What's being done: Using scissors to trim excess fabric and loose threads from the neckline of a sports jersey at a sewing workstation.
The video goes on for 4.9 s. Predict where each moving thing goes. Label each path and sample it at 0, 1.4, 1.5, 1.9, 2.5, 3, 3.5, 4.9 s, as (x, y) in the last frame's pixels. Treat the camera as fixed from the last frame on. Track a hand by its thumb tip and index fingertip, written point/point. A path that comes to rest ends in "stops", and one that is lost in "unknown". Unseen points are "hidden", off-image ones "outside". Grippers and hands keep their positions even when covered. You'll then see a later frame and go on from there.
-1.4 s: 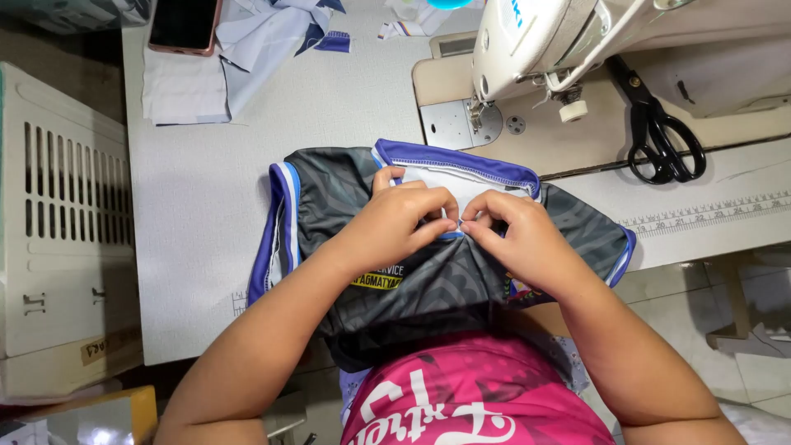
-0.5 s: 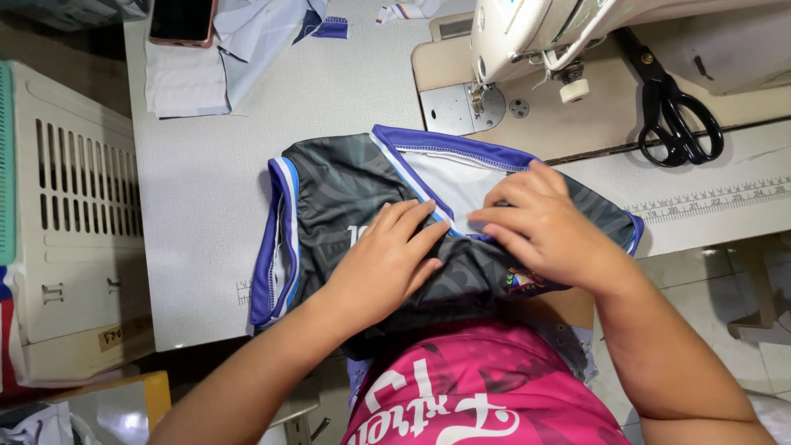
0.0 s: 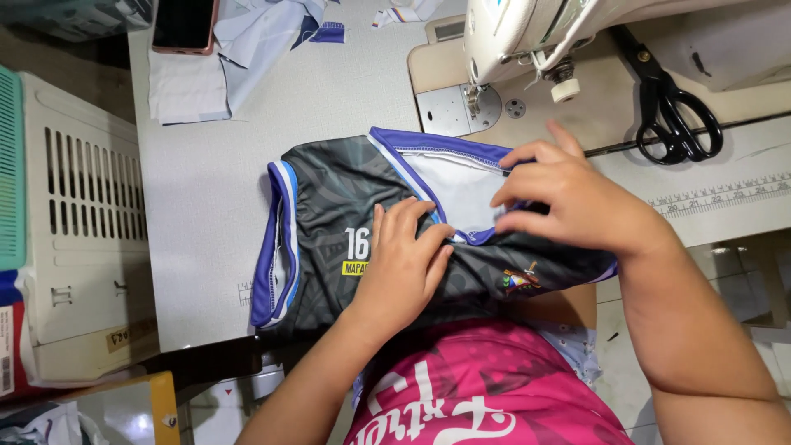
left hand: (449, 248)/(450, 234) (427, 223)/(435, 209) (420, 228)/(430, 210) (412, 234)/(427, 200) (444, 248)/(451, 215) (447, 248)/(440, 258) (465, 264)/(439, 256) (452, 242)/(441, 244)
right hand: (494, 228)/(507, 210) (459, 238)/(461, 222) (461, 237)/(460, 226) (462, 234)/(466, 243) (499, 218)/(496, 210) (524, 188)/(517, 180) (507, 188)/(510, 173) (481, 259)/(479, 257)

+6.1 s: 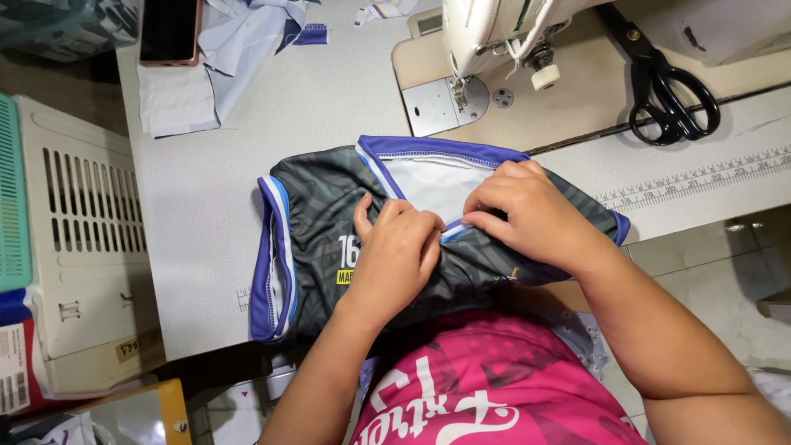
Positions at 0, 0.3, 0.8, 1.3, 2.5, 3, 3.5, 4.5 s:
dark jersey with purple trim: (451, 257) (452, 254) (471, 259) (438, 260) (438, 261) (438, 260) (438, 263) (434, 266)
left hand: (437, 232)/(441, 230) (435, 240)/(443, 240) (465, 239)/(449, 243) (388, 155)/(367, 128) (363, 173)/(362, 180) (362, 160)/(365, 156) (367, 165)/(370, 157) (336, 149)/(352, 142)
right hand: (464, 217)/(469, 212) (474, 221)/(478, 211) (499, 250)/(498, 239) (495, 173)/(500, 156) (509, 188)/(496, 194) (511, 179)/(500, 176) (501, 178)/(496, 171) (497, 185)/(500, 162)

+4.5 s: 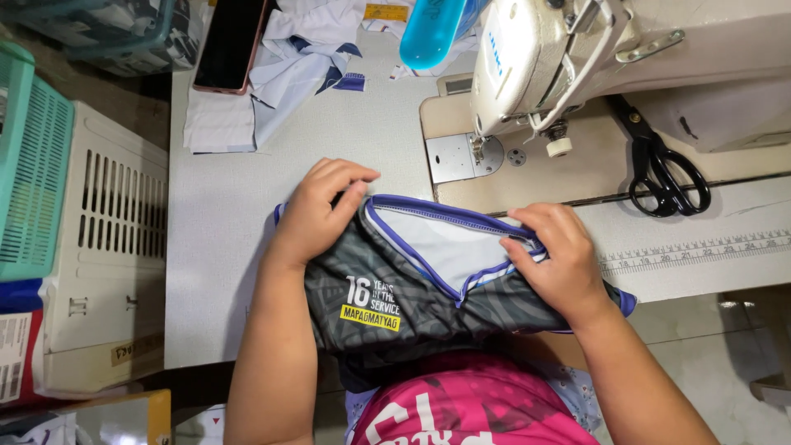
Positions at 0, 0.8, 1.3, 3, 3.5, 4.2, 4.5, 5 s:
dark jersey with purple trim: (441, 303) (435, 293) (438, 308) (528, 430) (467, 302) (469, 285) (470, 290) (473, 283)
left hand: (364, 184)/(379, 180) (389, 225)/(386, 226) (409, 242)/(405, 242) outside (361, 261)/(350, 268) (457, 246)/(447, 237) (487, 257)/(457, 238) (456, 228)/(470, 219)
right hand: (506, 234)/(511, 214) (465, 266)/(454, 259) (498, 314)/(496, 313) (734, 416)/(760, 430) (573, 235)/(562, 231) (521, 221)/(512, 192) (522, 210)/(519, 203) (534, 198)/(516, 194)

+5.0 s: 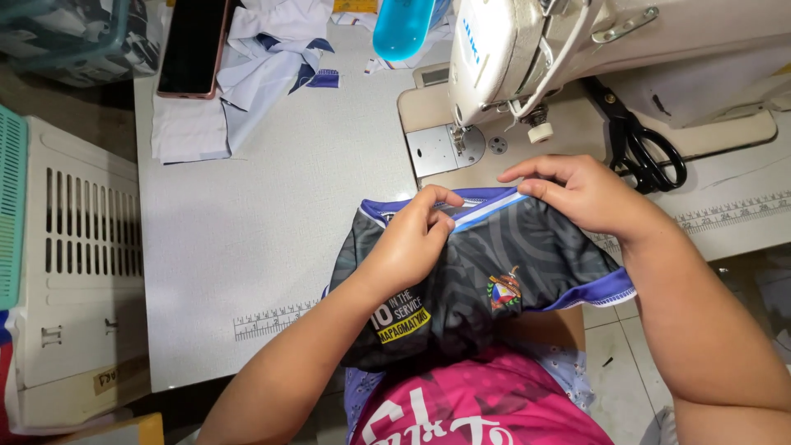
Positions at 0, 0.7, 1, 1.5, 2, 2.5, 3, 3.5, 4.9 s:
dark jersey with purple trim: (467, 274) (468, 277) (465, 278) (467, 278) (468, 271) (473, 273) (461, 277) (456, 272) (446, 276)
left hand: (447, 220)/(460, 210) (467, 244)/(462, 241) (464, 252)/(458, 241) (456, 260)/(447, 253) (449, 264)/(438, 259) (457, 255)/(448, 249) (447, 250)/(454, 236) (441, 235)/(442, 232) (427, 239)/(417, 239)
right hand: (521, 185)/(503, 181) (515, 222)/(518, 214) (514, 221)/(514, 208) (526, 210)/(517, 196) (526, 199)/(517, 174) (518, 210)/(504, 185) (461, 236)/(456, 215) (463, 232)/(458, 228) (456, 250)/(457, 212)

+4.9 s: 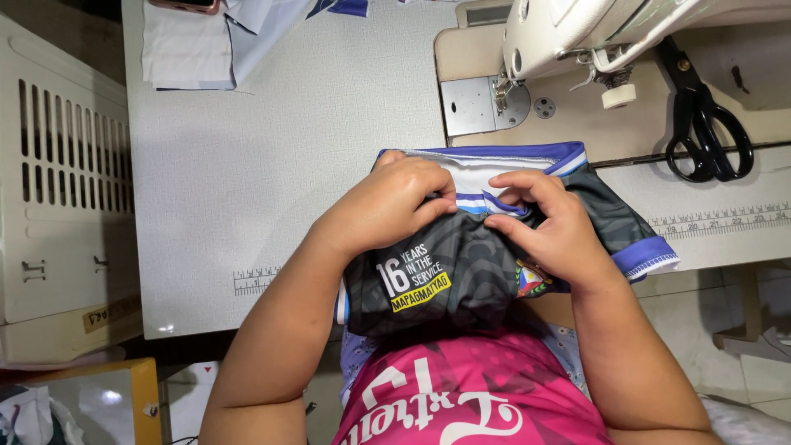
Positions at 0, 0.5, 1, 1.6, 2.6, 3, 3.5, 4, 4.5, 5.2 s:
dark jersey with purple trim: (472, 250) (483, 250) (482, 247) (485, 253) (483, 250) (493, 245) (496, 246) (491, 252) (493, 259) (480, 269)
black tailor scissors: (693, 96) (693, 96) (693, 96) (693, 96) (693, 96) (693, 96) (701, 123) (579, 341) (563, 334) (558, 353)
left hand: (457, 207)/(444, 206) (482, 223)/(491, 181) (471, 208)/(465, 202) (475, 234)/(476, 217) (479, 203)/(476, 204) (474, 211)/(487, 197) (476, 213)/(473, 211) (468, 224)/(482, 217) (465, 241)/(459, 247) (452, 238)/(459, 240)
right hand: (485, 222)/(493, 180) (490, 219)/(494, 180) (496, 212)/(494, 197) (495, 222)/(507, 229) (489, 216)/(493, 221) (573, 188)/(566, 176) (705, 184)/(734, 171) (615, 408)/(590, 388) (610, 390)/(579, 385) (626, 404)/(565, 395)

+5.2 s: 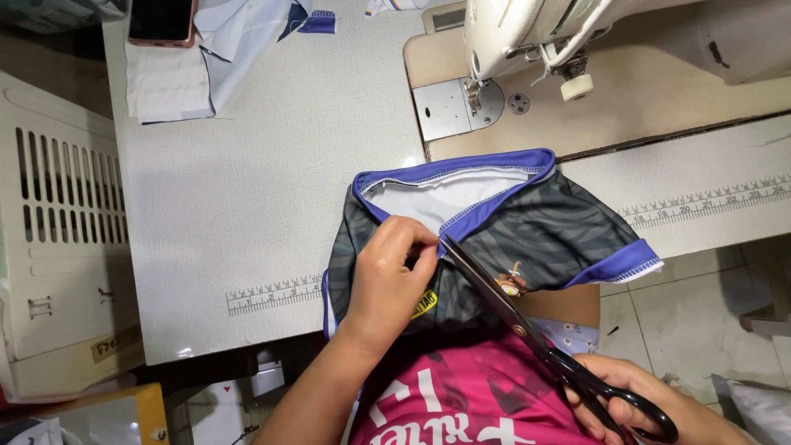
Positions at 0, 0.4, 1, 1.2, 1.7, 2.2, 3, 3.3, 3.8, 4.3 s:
right hand: (614, 400)/(559, 395) (608, 401)/(559, 409) (609, 410)/(558, 396) (607, 406)/(547, 376) (613, 411)/(561, 416) (608, 409)/(543, 405) (607, 413)/(560, 411) (611, 414)/(561, 416) (605, 409)/(550, 406) (604, 416)/(552, 388)

